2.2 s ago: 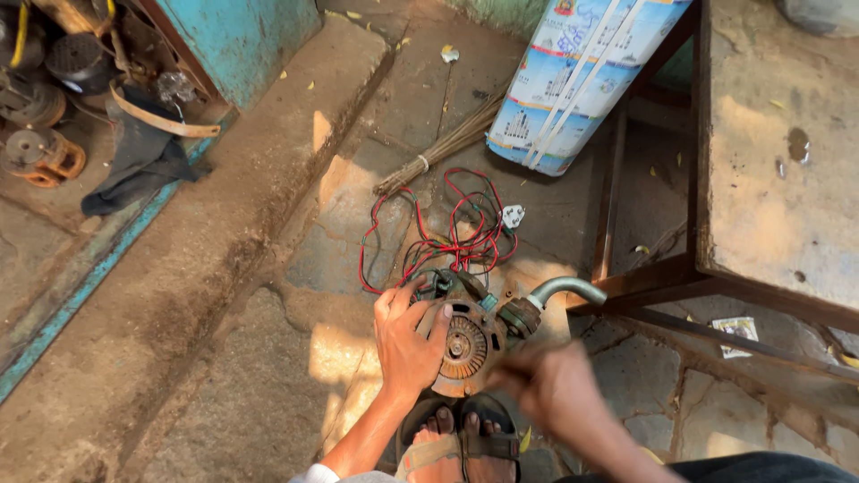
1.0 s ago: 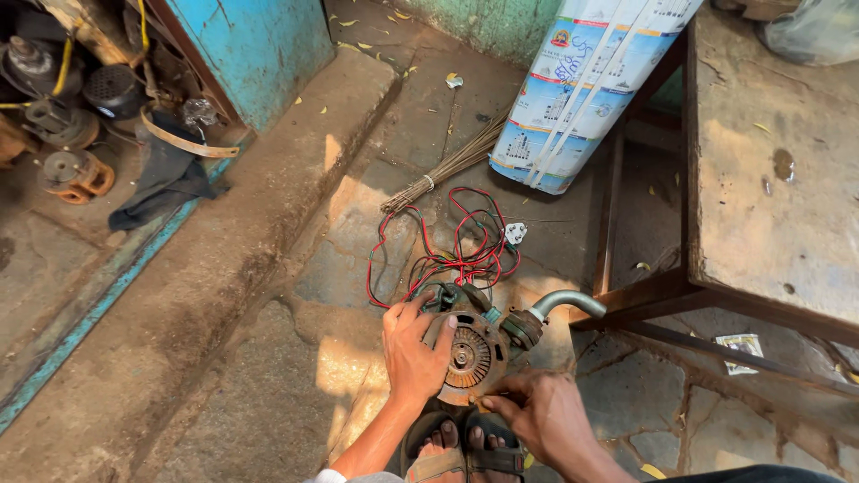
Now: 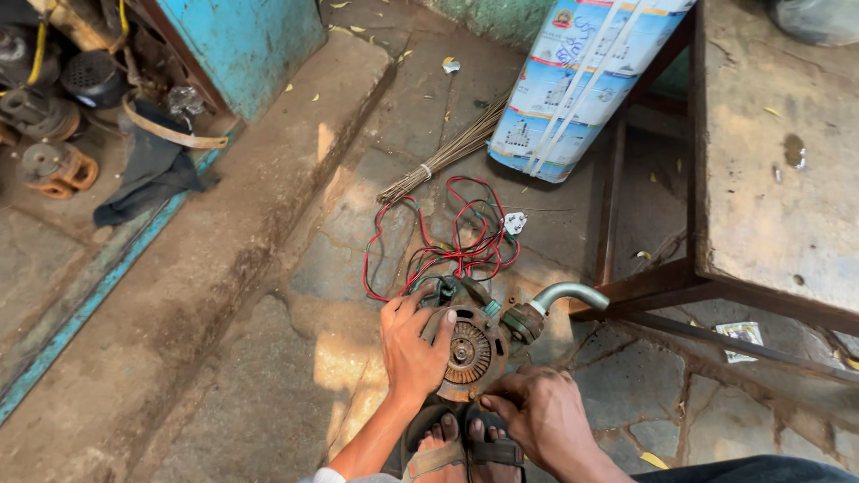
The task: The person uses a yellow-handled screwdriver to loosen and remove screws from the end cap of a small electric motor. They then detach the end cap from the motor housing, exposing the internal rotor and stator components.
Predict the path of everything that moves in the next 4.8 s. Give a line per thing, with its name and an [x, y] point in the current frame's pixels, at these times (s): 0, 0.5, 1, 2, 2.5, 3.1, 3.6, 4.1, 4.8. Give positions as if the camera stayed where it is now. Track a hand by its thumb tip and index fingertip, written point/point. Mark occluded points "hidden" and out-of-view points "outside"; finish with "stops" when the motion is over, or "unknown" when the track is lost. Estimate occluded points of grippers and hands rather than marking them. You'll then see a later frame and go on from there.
rusty electric pump motor with bent pipe: [466, 347] [464, 347] [465, 351] [463, 353] [466, 350] [467, 366] stops
left hand: [453, 318]/[445, 313] [453, 318]/[444, 311] [453, 319]/[443, 314] [450, 323]/[439, 316] [450, 323]/[443, 319] [451, 323]/[437, 324] stops
right hand: [493, 400]/[497, 387] [488, 390]/[495, 379] [491, 394]/[488, 381] [495, 406]/[504, 367] [508, 394]/[511, 360] [502, 396]/[505, 359] [504, 401]/[503, 357] [507, 391]/[506, 349] [505, 372]/[503, 335]

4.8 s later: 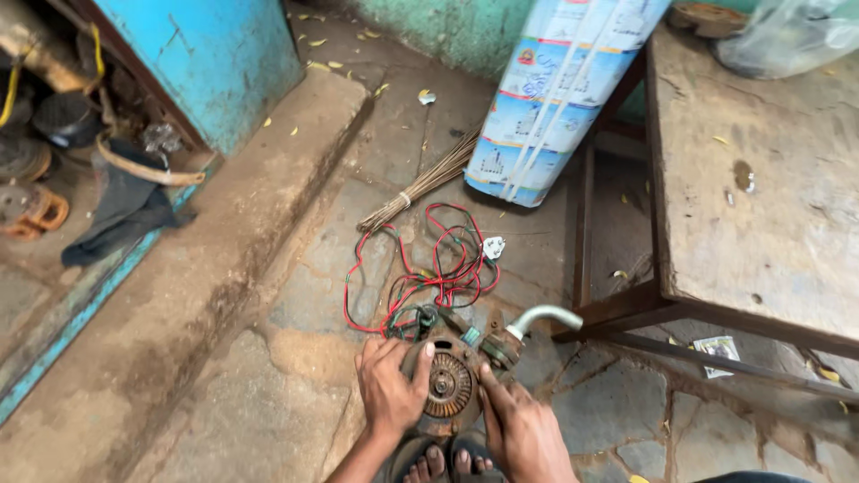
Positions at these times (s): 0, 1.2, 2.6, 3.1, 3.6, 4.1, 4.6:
right hand: [483, 389]/[480, 353] [476, 427]/[477, 385] [477, 415]/[473, 373] [479, 408]/[476, 375] [484, 414]/[482, 375] [488, 408]/[486, 375] [481, 411]/[480, 379]

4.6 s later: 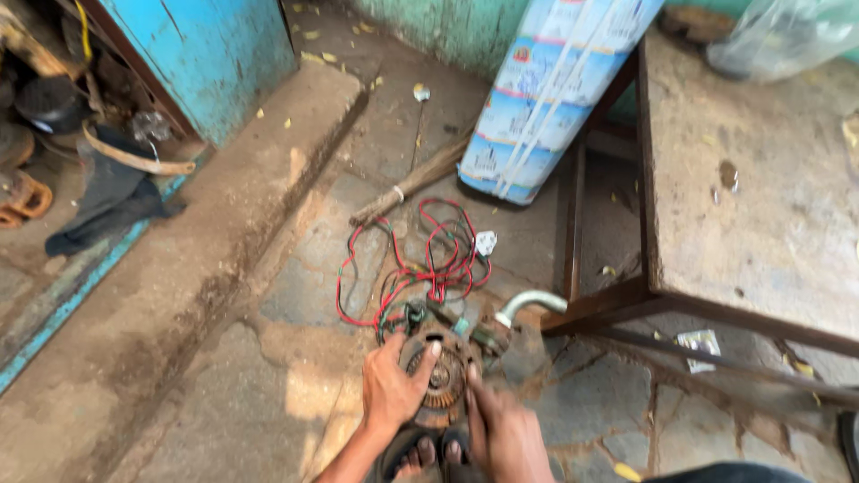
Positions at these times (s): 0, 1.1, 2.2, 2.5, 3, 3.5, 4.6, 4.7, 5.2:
rusty electric pump motor with bent pipe: [442, 373] [440, 382] [454, 414] [443, 394] [435, 373] stops
flat yellow hand tool: hidden hidden [559, 467] [507, 441] [479, 414] [471, 416] [479, 420] [467, 453] [452, 438]
left hand: [436, 345]/[414, 347] [436, 353]/[417, 355] [469, 468]/[455, 458] [430, 467]/[452, 444] [429, 423]/[451, 407] [336, 413]/[327, 405] [406, 378]/[404, 360] stops
right hand: [475, 409]/[474, 377] [472, 405]/[467, 367] [555, 480]/[556, 445] [516, 455]/[517, 427] [486, 424]/[482, 403] [481, 420]/[480, 407] [491, 433]/[493, 425] [472, 441]/[477, 435] [459, 427]/[462, 427]

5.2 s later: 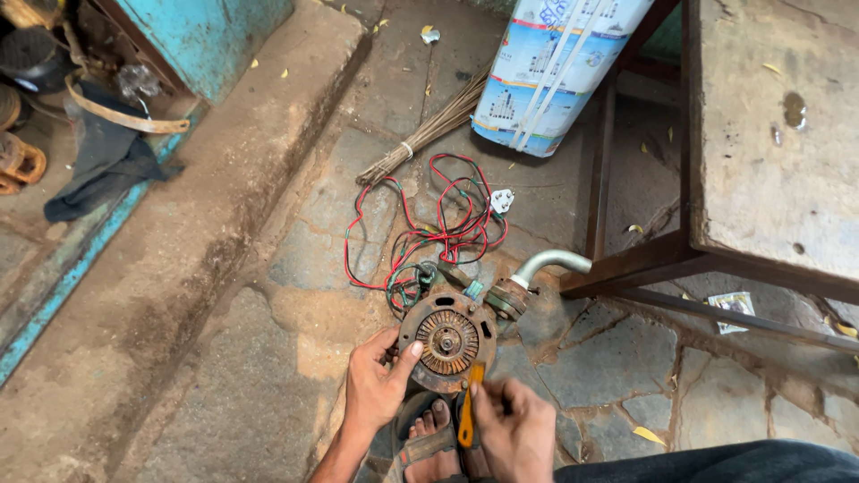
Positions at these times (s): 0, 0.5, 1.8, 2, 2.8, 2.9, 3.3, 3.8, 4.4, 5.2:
flat yellow hand tool: [470, 405] [485, 421] [446, 404] [449, 401] [451, 397] [442, 401] [447, 406] [441, 401] [423, 406] [355, 421]
left hand: [418, 348]/[416, 331] [407, 350]/[392, 332] [451, 412]/[438, 433] [453, 413]/[441, 433] [449, 407]/[435, 431] [451, 417]/[444, 436] [452, 418]/[439, 435] [445, 414]/[425, 420] [417, 423]/[394, 426] [358, 431]/[362, 450]
right hand: [477, 395]/[480, 394] [489, 409]/[495, 407] [468, 279]/[480, 280] [469, 279]/[481, 284] [471, 278]/[482, 278] [471, 276]/[481, 278] [470, 280]/[481, 280] [473, 280]/[482, 278] [473, 281]/[480, 275] [482, 415]/[476, 396]

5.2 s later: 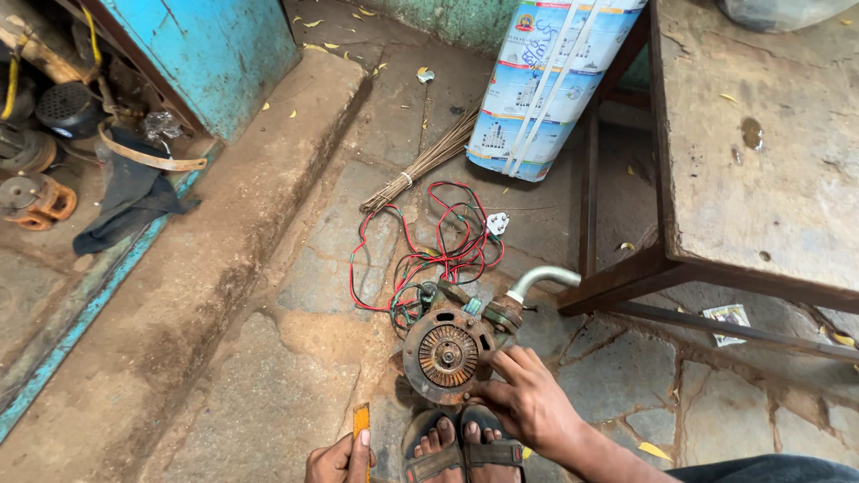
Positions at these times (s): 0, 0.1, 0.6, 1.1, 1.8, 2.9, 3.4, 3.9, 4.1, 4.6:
flat yellow hand tool: [361, 427] [363, 427] [392, 419] [399, 419] [401, 387] [431, 388] [421, 402] [433, 405] [437, 397] [394, 376]
left hand: [364, 436]/[368, 455] [366, 435]/[369, 458] [393, 419]/[395, 409] [403, 417]/[407, 425] [418, 380]/[406, 382] [438, 384]/[417, 394] [438, 391]/[417, 403] [444, 394]/[421, 404] [444, 391]/[423, 401] [387, 379]/[385, 378]
right hand: [480, 407]/[473, 389] [486, 406]/[484, 391] [476, 392]/[474, 353] [504, 397]/[491, 365] [493, 323]/[502, 282] [455, 306]/[509, 299] [457, 307]/[502, 302] [453, 311]/[499, 300] [455, 311]/[499, 302] [463, 305]/[487, 279]

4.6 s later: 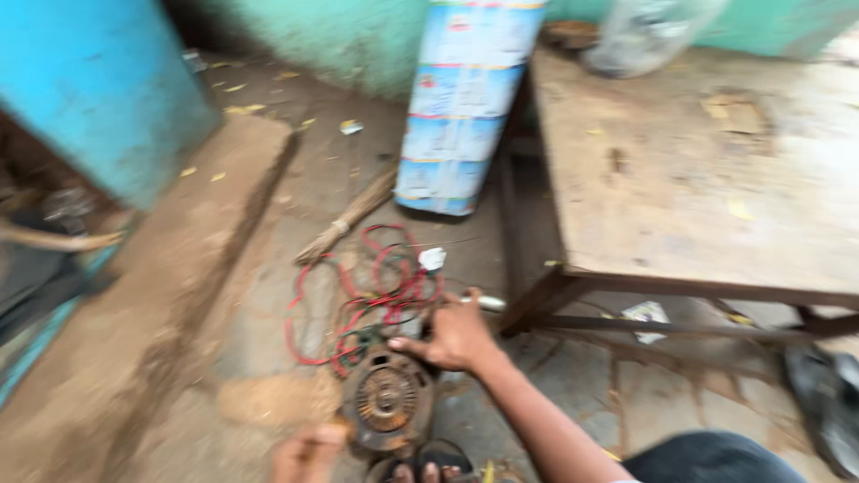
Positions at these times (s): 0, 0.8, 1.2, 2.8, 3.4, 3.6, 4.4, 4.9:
rusty electric pump motor with bent pipe: [389, 393] [393, 378] [401, 380] [390, 352] [396, 357] [393, 359] [393, 355] [397, 362]
flat yellow hand tool: [341, 427] [322, 345] hidden [366, 422] [364, 376] [366, 368] [359, 370] [362, 377]
left hand: [333, 431]/[334, 430] [350, 334]/[347, 346] [327, 379]/[339, 373] [368, 413]/[359, 443] [363, 378]/[350, 412] [366, 372]/[349, 410] stops
right hand: [394, 344]/[420, 313] [446, 289]/[438, 304] [382, 269]/[386, 283] [376, 310]/[394, 280] [384, 323]/[402, 291] [383, 321]/[399, 284] [383, 313]/[400, 278] [384, 315]/[402, 276]

